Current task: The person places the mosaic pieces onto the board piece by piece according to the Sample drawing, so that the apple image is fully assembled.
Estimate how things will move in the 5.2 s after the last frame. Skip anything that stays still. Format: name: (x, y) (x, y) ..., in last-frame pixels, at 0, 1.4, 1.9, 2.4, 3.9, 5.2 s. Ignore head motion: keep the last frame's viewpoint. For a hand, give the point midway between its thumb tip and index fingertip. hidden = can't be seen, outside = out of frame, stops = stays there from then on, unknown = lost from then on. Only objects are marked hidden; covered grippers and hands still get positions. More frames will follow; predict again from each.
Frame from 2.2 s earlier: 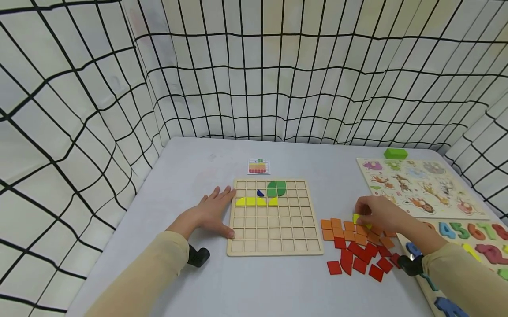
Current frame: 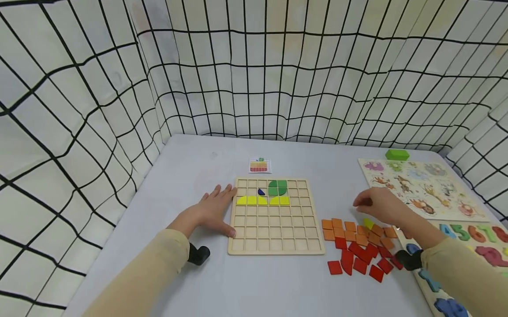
yellow rounded tile: (367, 224) (333, 205) (299, 199) (294, 201) stops
orange square tile: (326, 225) (326, 225) (326, 225) (326, 225) (326, 225) (256, 211)
right hand: (342, 208) (320, 201) (290, 197) (286, 199) (312, 223) (245, 207)

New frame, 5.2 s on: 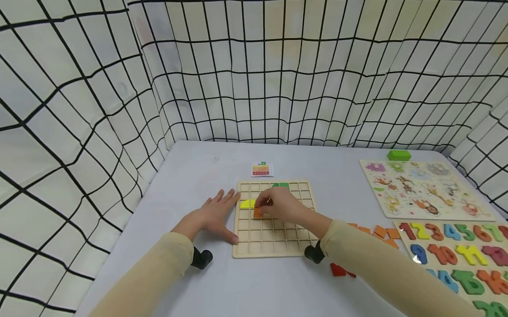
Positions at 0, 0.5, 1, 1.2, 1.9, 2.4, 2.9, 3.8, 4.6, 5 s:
orange square tile: (259, 213) (245, 214) (244, 215) (255, 204) (299, 212) stops
orange square tile: (339, 225) (339, 225) (339, 225) (339, 225) (339, 225) (339, 225) (339, 225) (337, 221) (302, 222) (301, 222)
right hand: (248, 210) (233, 210) (234, 210) (247, 202) (289, 209) (288, 210) (310, 207) (323, 220) (289, 219) (290, 220)

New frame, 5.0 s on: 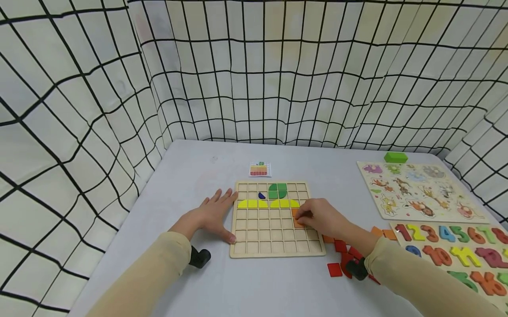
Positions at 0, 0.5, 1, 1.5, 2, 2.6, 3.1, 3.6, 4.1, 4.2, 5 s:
orange square tile: hidden hidden (349, 228) (337, 216) (290, 211) (285, 214) stops
orange square tile: (329, 240) (329, 240) (329, 240) (329, 240) (329, 240) (329, 240) (329, 240) (329, 240) (327, 238) (327, 237) (288, 220)
right hand: (287, 221) (320, 223) (334, 229) (323, 216) (280, 209) (274, 211) (275, 211) (309, 217) (314, 237) (314, 236) (280, 218)

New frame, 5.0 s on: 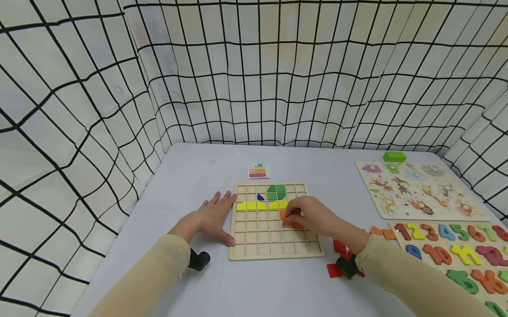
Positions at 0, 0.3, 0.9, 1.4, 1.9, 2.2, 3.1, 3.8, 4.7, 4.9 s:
orange square tile: (388, 234) (388, 234) (388, 234) (388, 234) (388, 234) (388, 234) (328, 209) (274, 214) stops
right hand: (278, 219) (275, 221) (278, 220) (324, 219) (367, 227) (371, 233) (317, 209) (262, 211) (267, 213) (283, 215)

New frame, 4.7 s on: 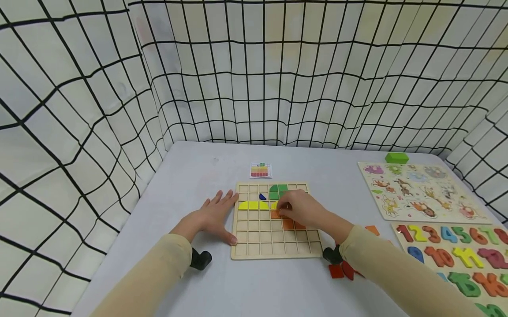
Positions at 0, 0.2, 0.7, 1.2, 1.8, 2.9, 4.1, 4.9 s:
orange square tile: (339, 236) (339, 236) (339, 236) (339, 236) (295, 223) (276, 224) stops
orange square tile: (372, 230) (372, 230) (372, 230) (372, 230) (372, 230) (372, 230) (373, 230) (334, 212)
right hand: (269, 213) (285, 215) (324, 235) (326, 236) (287, 220) (266, 223) (358, 231) (324, 211)

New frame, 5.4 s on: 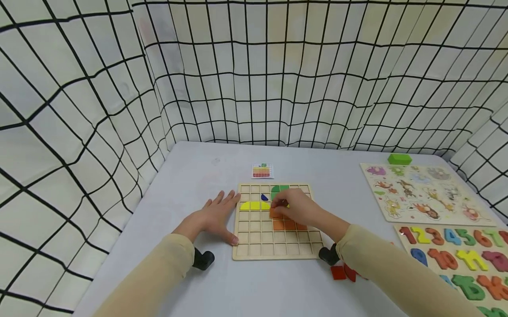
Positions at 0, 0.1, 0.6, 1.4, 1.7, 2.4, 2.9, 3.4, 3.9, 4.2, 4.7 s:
orange square tile: (391, 247) (391, 247) (391, 247) (391, 247) (391, 247) (391, 247) (391, 246) (341, 222) (279, 220) (268, 224) (268, 226)
right hand: (263, 211) (259, 210) (255, 212) (256, 212) (275, 212) (365, 238) (376, 245) (330, 221) (268, 218) (256, 220) (256, 222)

